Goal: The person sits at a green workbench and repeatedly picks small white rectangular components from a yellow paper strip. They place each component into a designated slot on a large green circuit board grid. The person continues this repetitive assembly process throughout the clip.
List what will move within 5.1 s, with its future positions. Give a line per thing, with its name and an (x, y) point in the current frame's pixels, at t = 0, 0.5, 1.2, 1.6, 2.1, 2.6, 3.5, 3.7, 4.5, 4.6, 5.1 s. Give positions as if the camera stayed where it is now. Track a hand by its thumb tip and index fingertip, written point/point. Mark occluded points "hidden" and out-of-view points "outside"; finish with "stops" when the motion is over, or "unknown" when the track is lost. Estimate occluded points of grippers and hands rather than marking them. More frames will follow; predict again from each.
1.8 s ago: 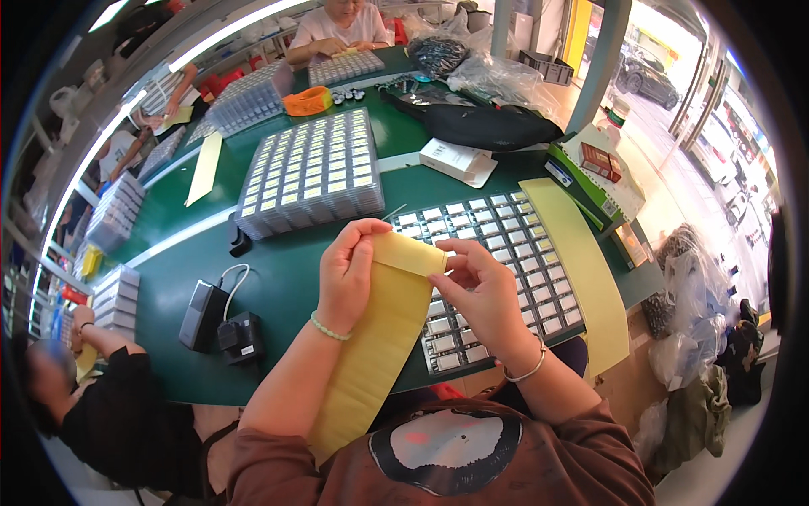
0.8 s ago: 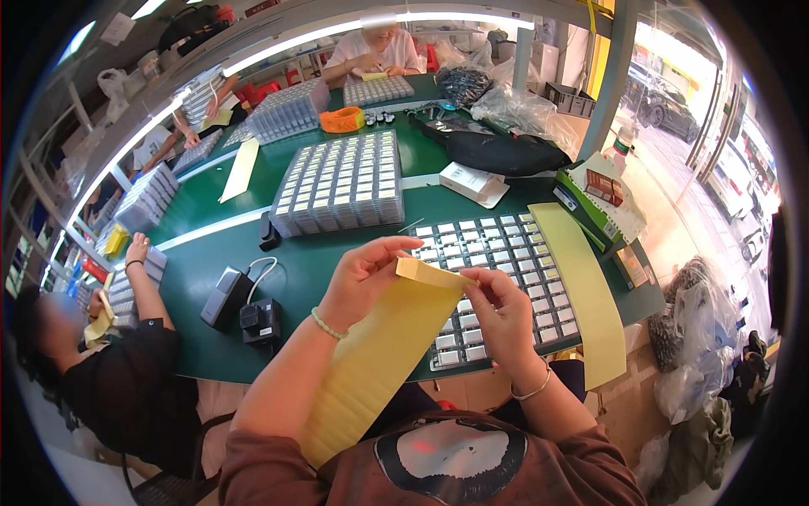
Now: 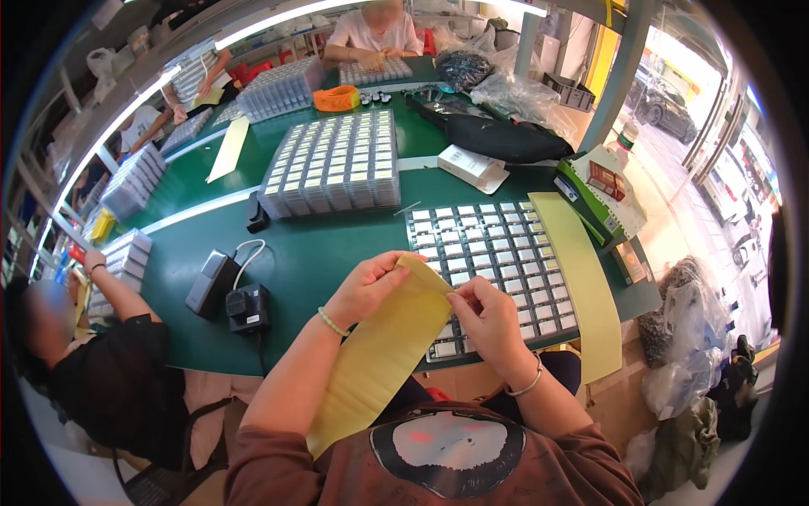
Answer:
left hand: (407, 271)/(423, 263) (410, 273)/(425, 269) (401, 265)/(413, 270) (399, 263)/(411, 264) (392, 256)/(403, 253) (395, 259)/(404, 256) (394, 261)/(410, 259) (401, 266)/(415, 262) (395, 261)/(403, 268) stops
right hand: (453, 300)/(459, 299) (422, 267)/(422, 252) (416, 283)/(415, 274) (557, 260)/(559, 260) (561, 277)/(561, 280) (557, 279)/(559, 280) (545, 268)/(546, 261) (467, 270)/(467, 262) (540, 262)/(543, 260) (569, 268)/(569, 269) (564, 287)/(563, 290)

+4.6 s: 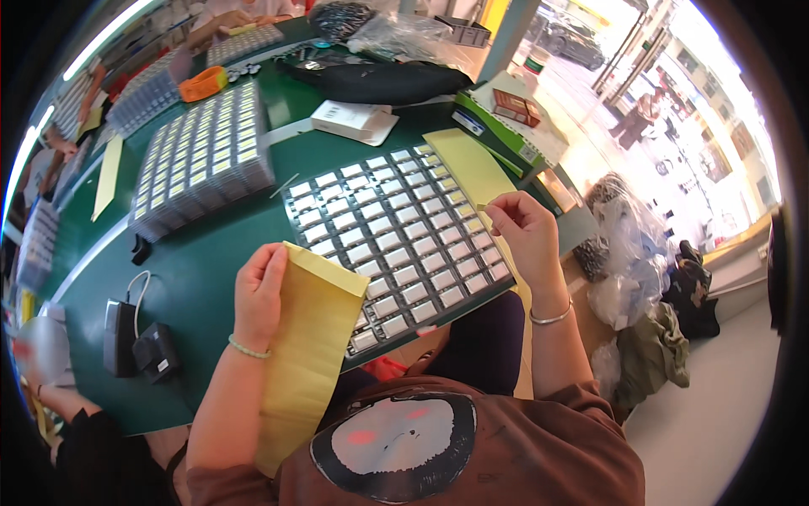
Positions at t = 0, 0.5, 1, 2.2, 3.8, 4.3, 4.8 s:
right hand: (486, 211)/(487, 212) (485, 232)/(484, 235) (485, 235)/(484, 238) (487, 221)/(489, 214) (497, 252)/(496, 256) stops

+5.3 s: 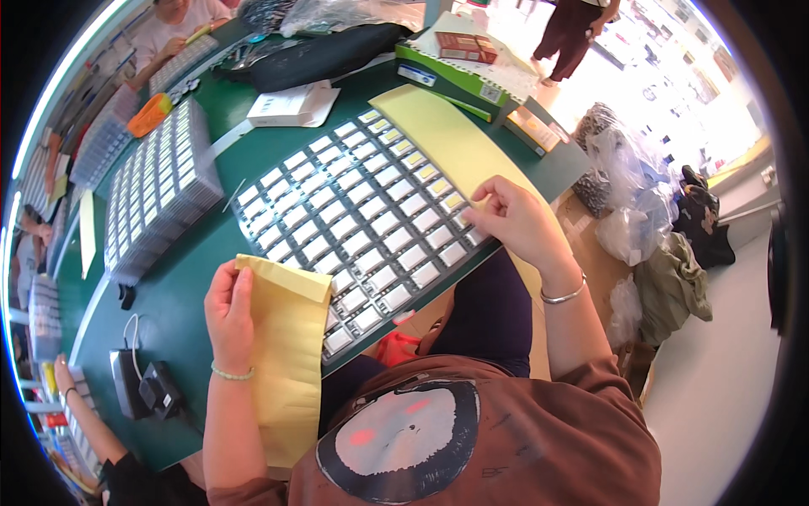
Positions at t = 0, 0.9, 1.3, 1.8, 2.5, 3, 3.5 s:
right hand: (474, 217)/(482, 203) (290, 276)/(275, 260) (280, 285)/(273, 276) (479, 213)/(481, 210) (488, 229)/(488, 231) (490, 224)/(495, 219) (361, 262)/(356, 249)

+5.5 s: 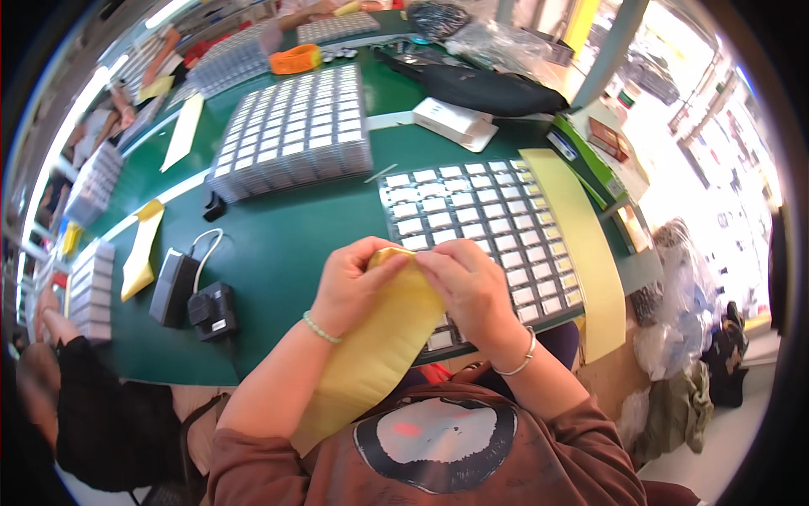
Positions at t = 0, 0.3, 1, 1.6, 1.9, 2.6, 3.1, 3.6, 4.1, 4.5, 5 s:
left hand: (398, 258)/(400, 257) (381, 245)/(386, 251) (377, 247)/(384, 249) (378, 250)/(384, 249) (378, 251)/(385, 251) (388, 257)/(392, 257) (383, 253)/(389, 256) (378, 251)/(383, 252) (378, 252)/(385, 254) (387, 261)/(392, 258) (391, 259)/(396, 260)
right hand: (430, 274)/(423, 256) (456, 277)/(463, 268) (555, 301)/(554, 303) (551, 305)/(555, 298) (559, 298)/(567, 284) (431, 275)/(430, 261) (551, 270)/(557, 270) (548, 285)/(551, 290) (547, 288)/(555, 289) (507, 281)/(510, 266) (440, 280)/(436, 267)

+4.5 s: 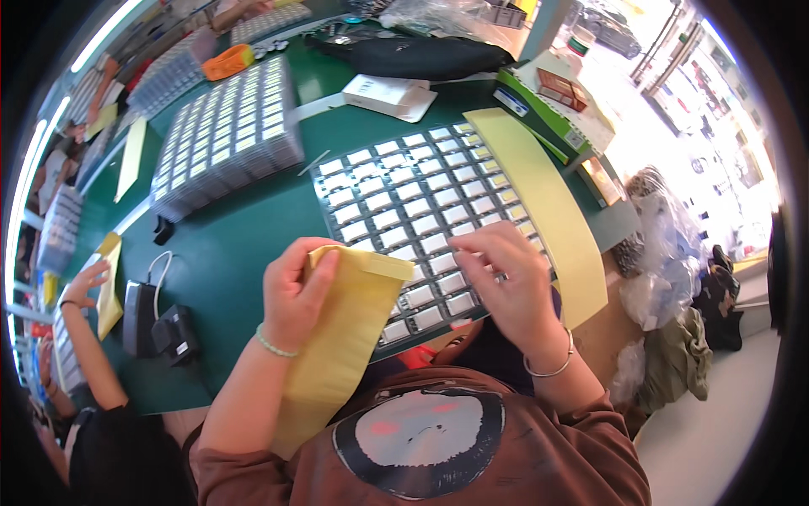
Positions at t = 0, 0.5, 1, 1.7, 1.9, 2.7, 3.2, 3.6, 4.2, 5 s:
right hand: (461, 258)/(461, 241) (386, 267)/(377, 255) (500, 221)/(502, 218) (507, 236)/(508, 239) (504, 238)/(507, 234) (395, 268)/(387, 254) (503, 204)/(501, 203) (498, 217)/(497, 217) (497, 221)/(497, 219) (403, 271)/(397, 257)

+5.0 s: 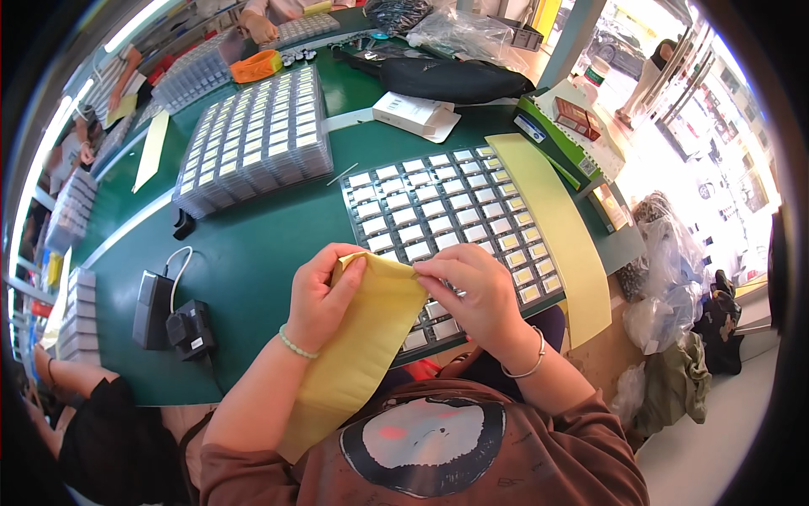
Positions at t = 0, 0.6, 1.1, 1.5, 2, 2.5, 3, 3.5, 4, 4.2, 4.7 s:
right hand: (427, 282)/(423, 269) (514, 213)/(514, 216) (506, 222)/(506, 224) (502, 223)/(504, 223) (505, 236)/(499, 220) (436, 282)/(432, 258) (422, 285)/(417, 267) (427, 302)/(416, 287) (518, 208)/(517, 201) (503, 205)/(503, 204) (498, 206)/(497, 204)

